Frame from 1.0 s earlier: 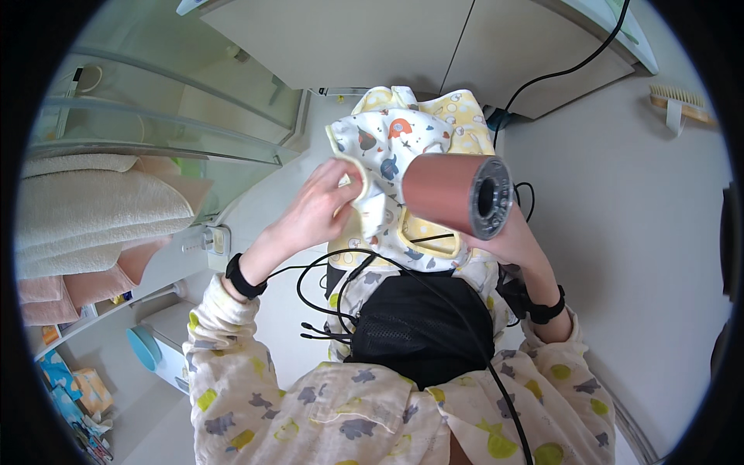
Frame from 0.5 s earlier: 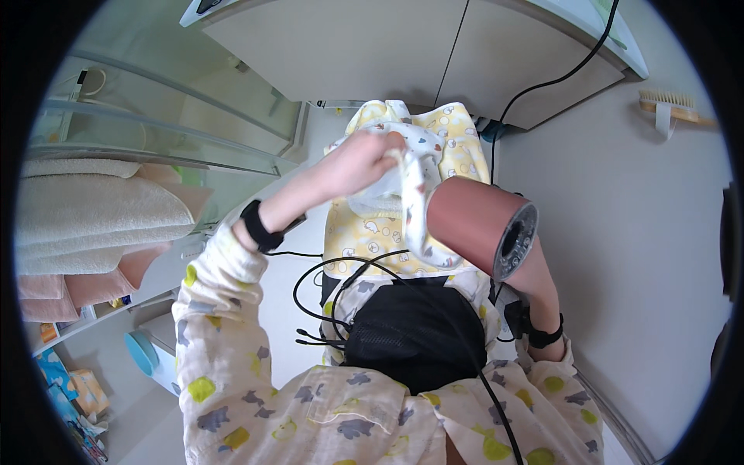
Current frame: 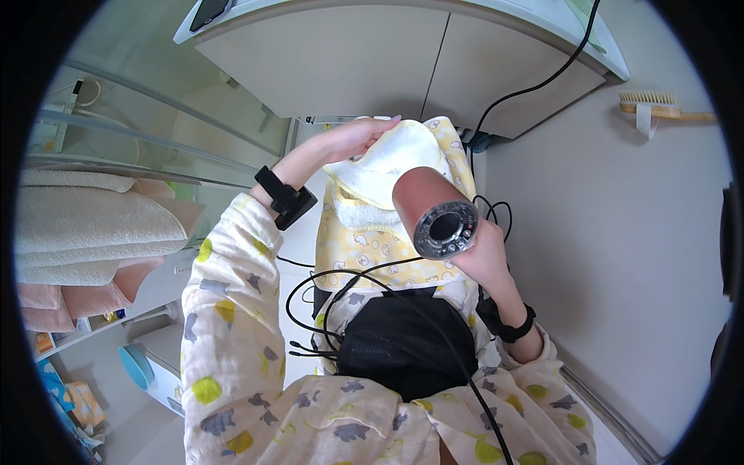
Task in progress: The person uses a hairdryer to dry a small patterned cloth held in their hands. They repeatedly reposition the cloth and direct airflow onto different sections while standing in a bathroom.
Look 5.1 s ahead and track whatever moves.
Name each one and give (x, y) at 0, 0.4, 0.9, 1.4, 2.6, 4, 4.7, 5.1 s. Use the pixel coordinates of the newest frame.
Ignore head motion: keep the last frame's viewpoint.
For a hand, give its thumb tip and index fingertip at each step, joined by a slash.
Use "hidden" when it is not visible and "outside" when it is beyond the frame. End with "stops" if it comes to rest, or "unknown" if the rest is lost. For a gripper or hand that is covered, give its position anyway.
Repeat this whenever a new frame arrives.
rose-gold hairdryer: (435, 213) (422, 191) (438, 185) (461, 186) (471, 203) (464, 194) (447, 209) (432, 214)
white cloth with colorful animal print: (389, 166) (382, 174) (386, 181) (399, 182) (402, 197) (400, 208) (377, 205) (365, 209)
left hand: (399, 117)/(408, 138) (385, 114)/(406, 137) (399, 154)/(406, 142) (399, 149)/(395, 148) (367, 210)/(380, 183) (369, 217)/(360, 197) (372, 180)/(377, 179) (346, 199)/(351, 194)
right hand: (439, 239)/(452, 215) (428, 218)/(442, 194) (436, 220)/(448, 201) (452, 226)/(458, 209) (468, 241)/(476, 212) (465, 233)/(468, 213) (444, 245)/(450, 220) (432, 248)/(437, 226)

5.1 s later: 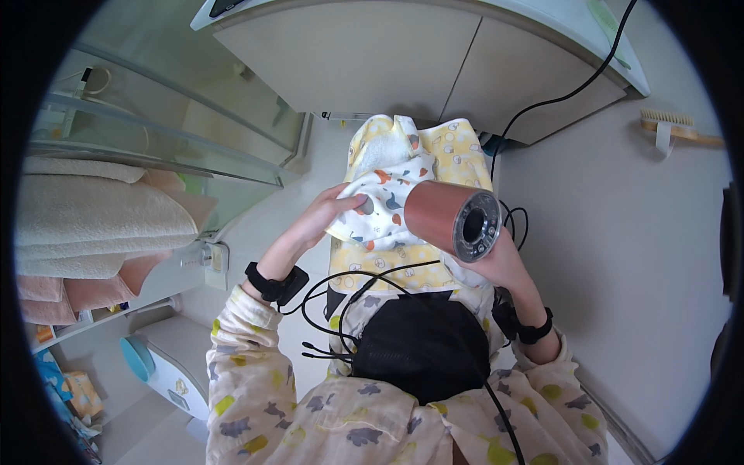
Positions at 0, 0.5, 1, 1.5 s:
rose-gold hairdryer: (453, 220) (419, 201) (426, 186) (426, 192)
left hand: (365, 199)/(370, 194) (335, 166)/(370, 178) (353, 156)/(377, 169) (366, 149)/(391, 160)
right hand: (452, 254)/(458, 231) (429, 243)/(429, 220) (427, 231)/(428, 213) (431, 232)/(432, 216)

